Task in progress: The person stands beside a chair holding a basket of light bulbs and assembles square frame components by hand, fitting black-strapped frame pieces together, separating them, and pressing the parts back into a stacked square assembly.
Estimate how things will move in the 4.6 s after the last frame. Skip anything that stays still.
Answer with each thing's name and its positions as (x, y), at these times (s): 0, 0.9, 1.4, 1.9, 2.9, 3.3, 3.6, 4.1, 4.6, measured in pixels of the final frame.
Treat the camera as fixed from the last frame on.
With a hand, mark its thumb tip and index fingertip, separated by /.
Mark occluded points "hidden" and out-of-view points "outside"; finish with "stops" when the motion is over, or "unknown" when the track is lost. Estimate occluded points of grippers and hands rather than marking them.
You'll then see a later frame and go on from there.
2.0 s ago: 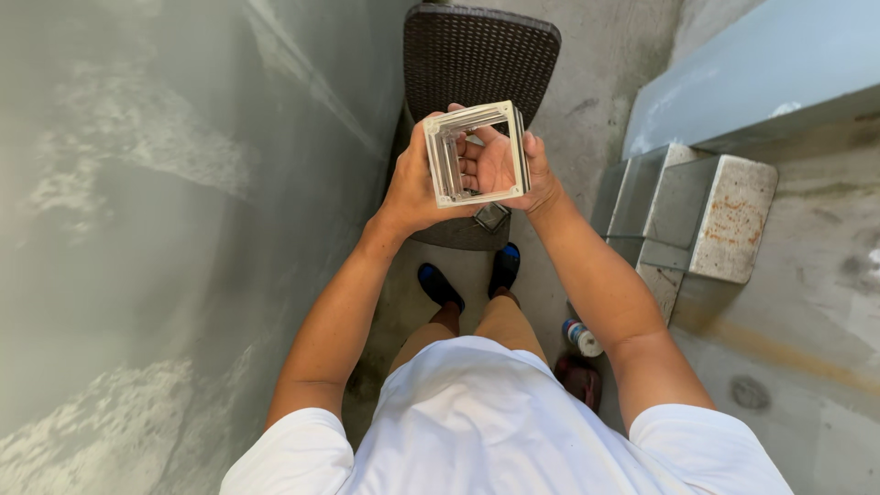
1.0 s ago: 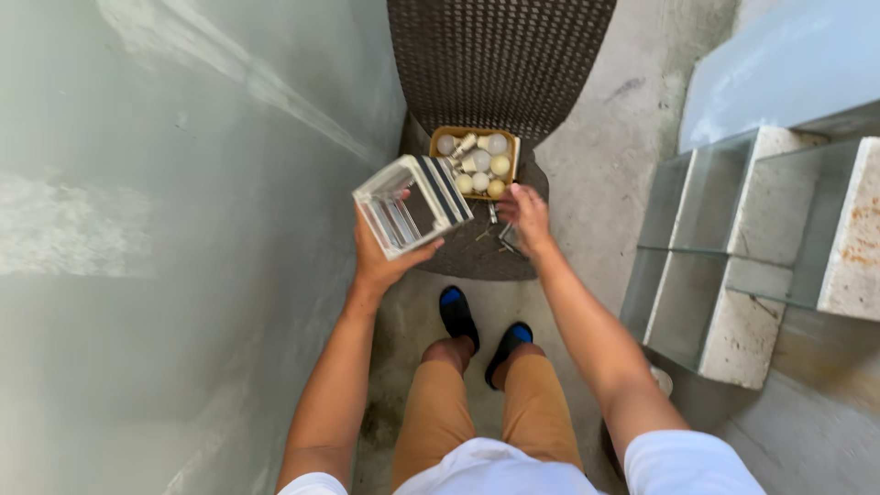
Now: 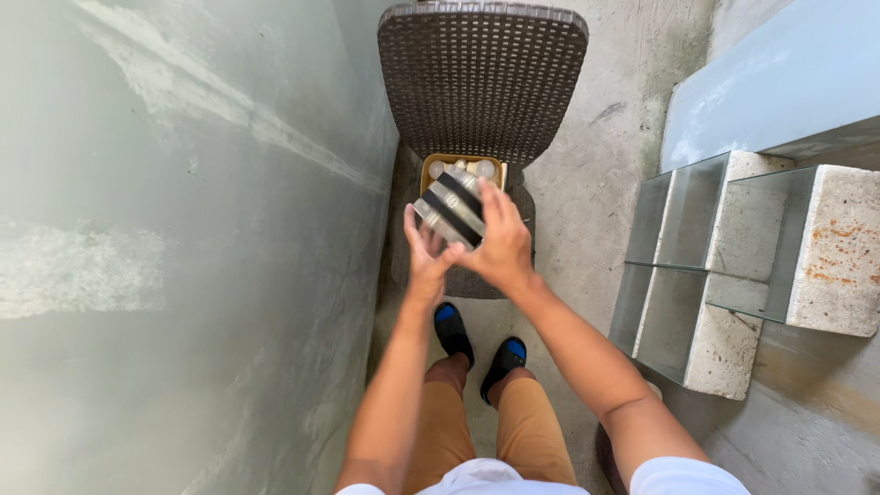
stacked square clear lamp housing with black bands: (452, 209) (422, 218) (423, 228) (412, 237) (379, 227) (400, 216) (490, 255) (564, 227) (564, 202)
thin clear square frame: hidden hidden hidden hidden (487, 238) (330, 406) (490, 307) (603, 255) (712, 293)
left hand: (458, 247)/(410, 201) (380, 237)/(417, 191) (367, 237)/(419, 198) (361, 241)/(417, 195) (310, 240)/(374, 190) (288, 237)/(386, 151) (350, 268)/(478, 173) (416, 241)/(559, 144) (436, 207)/(566, 134)
right hand: (453, 245)/(486, 182) (522, 211)/(528, 205) (514, 235)/(520, 228) (512, 226)/(514, 217) (508, 231)/(506, 220) (414, 308)/(413, 261) (637, 206)/(616, 180) (784, 182)/(742, 162) (582, 381)/(583, 363)

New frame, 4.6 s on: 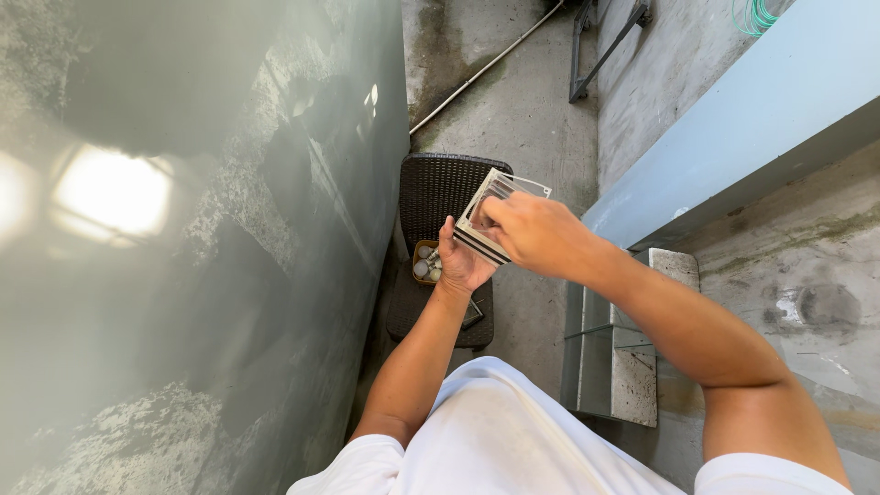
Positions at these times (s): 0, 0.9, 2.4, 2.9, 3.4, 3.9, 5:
stacked square clear lamp housing with black bands: (492, 217) (487, 213) (471, 197) (467, 199) (487, 217) (466, 208) (406, 257)
thin clear square frame: (514, 202) (489, 197) (473, 189) (468, 194) (490, 212) (470, 204) (405, 257)
left hand: (445, 216)/(492, 195) (444, 214)/(488, 193) (420, 207)/(459, 182) (415, 206)/(462, 177) (433, 214)/(481, 190) (414, 212)/(458, 186) (370, 256)/(408, 231)
right hand: (492, 232)/(492, 227) (470, 218)/(462, 210) (501, 238)/(483, 224) (510, 183)/(501, 163) (485, 174)/(479, 166) (507, 193)/(505, 188) (471, 302)/(485, 294)

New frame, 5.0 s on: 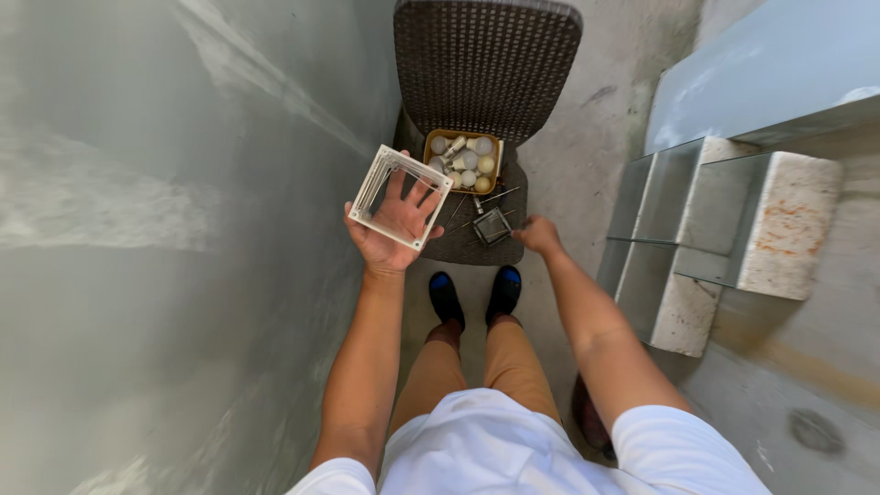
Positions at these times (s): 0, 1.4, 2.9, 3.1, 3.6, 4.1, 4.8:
stacked square clear lamp housing with black bands: (400, 198) (421, 180) (491, 134) (481, 147) (482, 158) (501, 158) (520, 162)
thin clear square frame: (399, 198) (418, 175) hidden hidden hidden hidden hidden
black square cover with glass pane: (492, 227) (543, 195) (553, 150) (578, 157) (591, 174) (629, 177) (656, 177)
left hand: (343, 205)/(404, 152) (339, 210)/(426, 131) (420, 164)/(504, 93) (445, 189)/(467, 85) (454, 211)/(450, 81) (463, 213)/(479, 75) (466, 213)/(499, 91)
right hand: (499, 227)/(519, 212) (586, 208)/(530, 190) (543, 260)/(563, 115) (563, 243)/(580, 124) (582, 266)/(601, 152) (608, 273)/(641, 156) (625, 273)/(670, 128)

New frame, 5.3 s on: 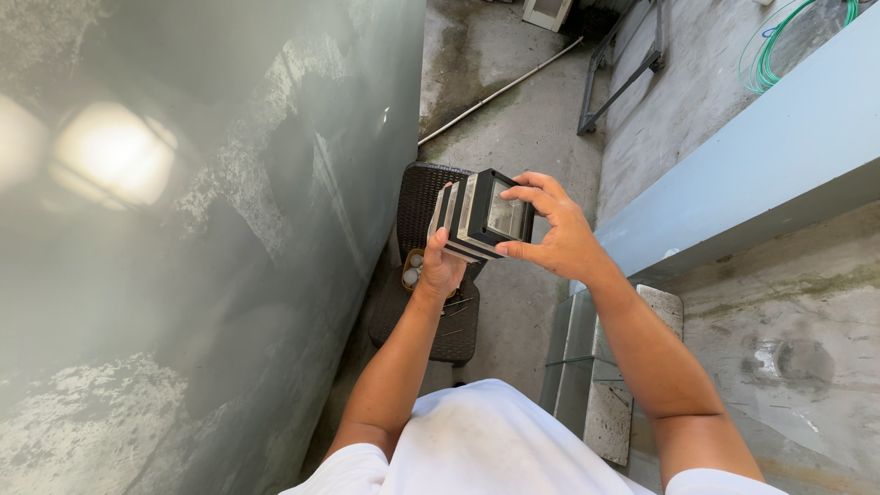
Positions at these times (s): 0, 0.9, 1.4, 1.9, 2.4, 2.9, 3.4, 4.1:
stacked square clear lamp housing with black bands: (461, 220) (465, 212) (473, 239) (474, 242) (476, 245) (473, 246) (470, 245) (471, 198)
black square cover with glass pane: (502, 210) (523, 170) (510, 223) (509, 226) (511, 221) (506, 224) (502, 223) (515, 205)
left hand: (442, 231)/(456, 193) (420, 218)/(455, 192) (442, 212)/(487, 212) (446, 212)/(494, 216) (450, 209)/(495, 218) (446, 211)/(490, 218) (443, 210)/(484, 218) (477, 222)/(448, 150)
right hand: (498, 252)/(504, 197) (521, 211)/(526, 135) (532, 251)/(482, 192) (535, 253)/(483, 204) (536, 249)/(485, 200) (531, 258)/(486, 199) (523, 257)/(489, 199) (505, 251)/(531, 171)

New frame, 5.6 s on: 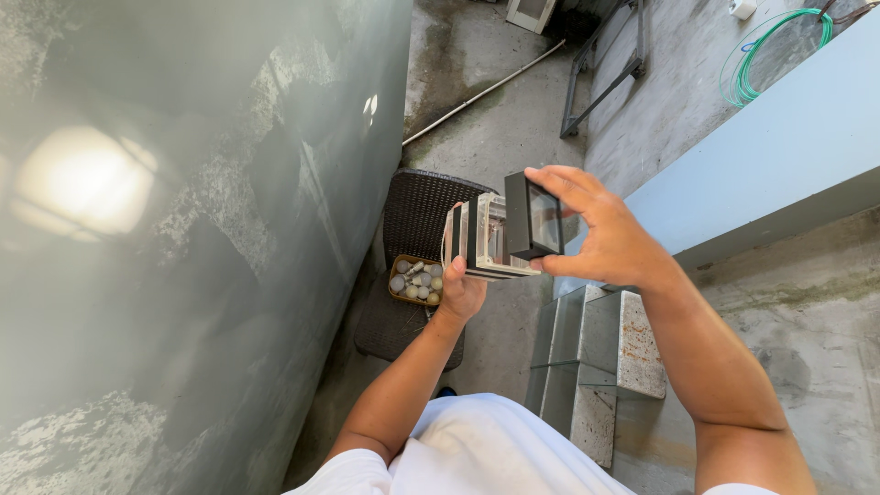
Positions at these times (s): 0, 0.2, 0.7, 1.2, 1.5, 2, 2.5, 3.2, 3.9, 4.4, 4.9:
stacked square clear lamp housing with black bands: (484, 238) (493, 243) (499, 287) (495, 296) (490, 294) (494, 306) (488, 306) (486, 254) stops
black square cover with glass pane: (535, 217) (586, 211) (592, 275) (584, 277) (583, 279) (577, 288) (581, 281) (552, 251) (544, 253) stops
left hand: (461, 260)/(464, 208) (444, 255)/(479, 220) (448, 267)/(501, 252) (446, 264)/(508, 258) (440, 262)/(511, 270) (450, 264)/(522, 287) (443, 266)/(519, 287) (460, 269)/(481, 222) (469, 275)/(480, 216) (468, 276)/(478, 217) (476, 285)/(469, 219)
right hand: (542, 268)/(530, 176) (585, 244)/(563, 142) (597, 311)/(508, 232) (604, 318)/(510, 244) (597, 318)/(508, 244) (594, 325)/(503, 258) (597, 320)/(508, 241) (546, 302)/(537, 186) (539, 307)/(524, 193) (539, 308)/(519, 200) (532, 314)/(529, 194)

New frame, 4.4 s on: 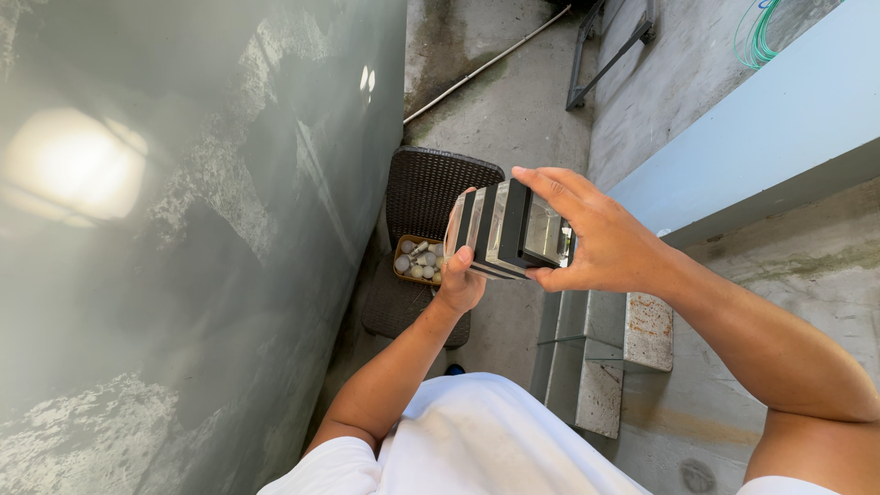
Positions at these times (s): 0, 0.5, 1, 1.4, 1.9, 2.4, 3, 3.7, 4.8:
stacked square clear lamp housing with black bands: (483, 231) (482, 233) (480, 235) (479, 240) (478, 237) (489, 215) (548, 176) (498, 184) (468, 227)
black square cover with glass pane: (539, 227) (540, 230) (540, 234) (535, 237) (533, 239) (545, 212) (539, 222) (508, 202) (462, 235)
left hand: (467, 249)/(476, 192) (475, 258)/(468, 194) (474, 259)/(469, 197) (474, 262)/(469, 200) (471, 258)/(470, 198) (494, 221)/(485, 176) (608, 191)/(552, 83) (441, 172)/(495, 195) (429, 224)/(454, 209)
right hand: (537, 277)/(515, 169) (531, 284)/(525, 163) (531, 288)/(523, 169) (527, 288)/(516, 178) (524, 283)/(510, 191) (512, 261)/(537, 162) (541, 217)/(543, 176) (511, 237)/(532, 161) (460, 209)/(450, 189)

